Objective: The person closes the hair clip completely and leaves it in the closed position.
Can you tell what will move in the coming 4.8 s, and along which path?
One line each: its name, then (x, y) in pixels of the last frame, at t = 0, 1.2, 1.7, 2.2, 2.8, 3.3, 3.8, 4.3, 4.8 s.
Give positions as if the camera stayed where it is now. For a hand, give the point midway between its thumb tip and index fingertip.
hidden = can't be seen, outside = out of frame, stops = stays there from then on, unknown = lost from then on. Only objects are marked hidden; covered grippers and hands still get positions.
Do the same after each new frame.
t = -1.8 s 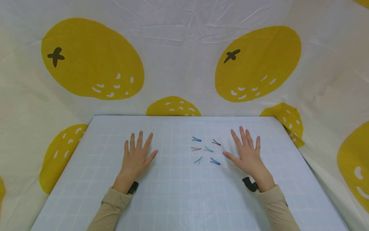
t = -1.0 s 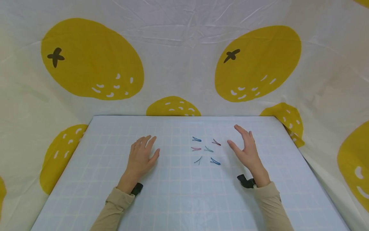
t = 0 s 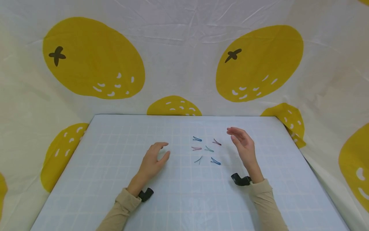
left hand: (167, 149) (186, 155) (195, 162) (198, 164) (198, 164) (196, 164) (195, 163) (195, 160) (195, 156)
right hand: (232, 132) (217, 138) (208, 147) (203, 153) (201, 157) (202, 159) (202, 160) (202, 159) (202, 155)

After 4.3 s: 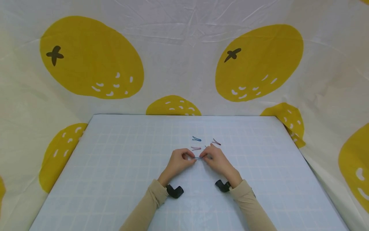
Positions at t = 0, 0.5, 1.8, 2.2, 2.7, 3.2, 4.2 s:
blue snap hair clip: (197, 158) (198, 155) (182, 149) (179, 153) (179, 156) stops
left hand: (195, 160) (194, 156) (177, 149) (175, 153) (176, 156) (175, 157) (174, 159)
right hand: (202, 159) (201, 155) (185, 149) (182, 154) (182, 156) stops

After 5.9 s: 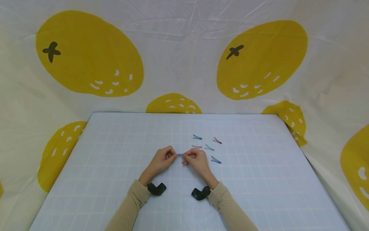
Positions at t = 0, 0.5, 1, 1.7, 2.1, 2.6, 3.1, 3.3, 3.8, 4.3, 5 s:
blue snap hair clip: (180, 155) (179, 154) (179, 152) (176, 148) (175, 145) (172, 141) stops
left hand: (175, 157) (175, 156) (174, 153) (171, 148) (170, 145) (167, 141) stops
right hand: (183, 157) (182, 156) (182, 153) (180, 148) (178, 144) (175, 140) stops

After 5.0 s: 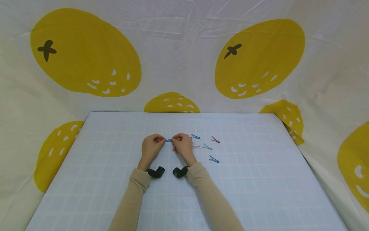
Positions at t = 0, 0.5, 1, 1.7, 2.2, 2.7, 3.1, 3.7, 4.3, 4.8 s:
left hand: (162, 140) (163, 140) (164, 138) (177, 140) (186, 143) (191, 145) (191, 147) stops
right hand: (171, 140) (171, 139) (174, 137) (188, 135) (198, 134) (200, 139) (199, 144) stops

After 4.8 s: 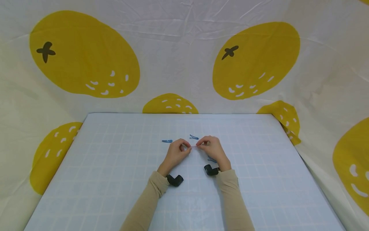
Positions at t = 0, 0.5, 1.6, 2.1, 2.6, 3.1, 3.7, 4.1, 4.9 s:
right hand: (197, 146) (197, 145) (194, 146) (194, 147) (193, 147) (193, 146) (193, 146) (193, 144) (190, 142)

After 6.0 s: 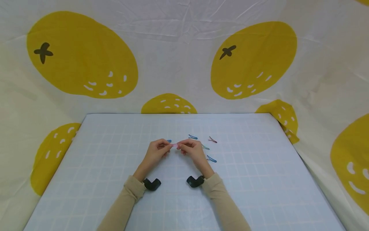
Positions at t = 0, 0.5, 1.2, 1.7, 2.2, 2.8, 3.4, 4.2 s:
pink snap hair clip: (175, 144) (170, 146) (166, 145) stops
left hand: (171, 147) (165, 147) (160, 146) stops
right hand: (177, 145) (173, 145) stops

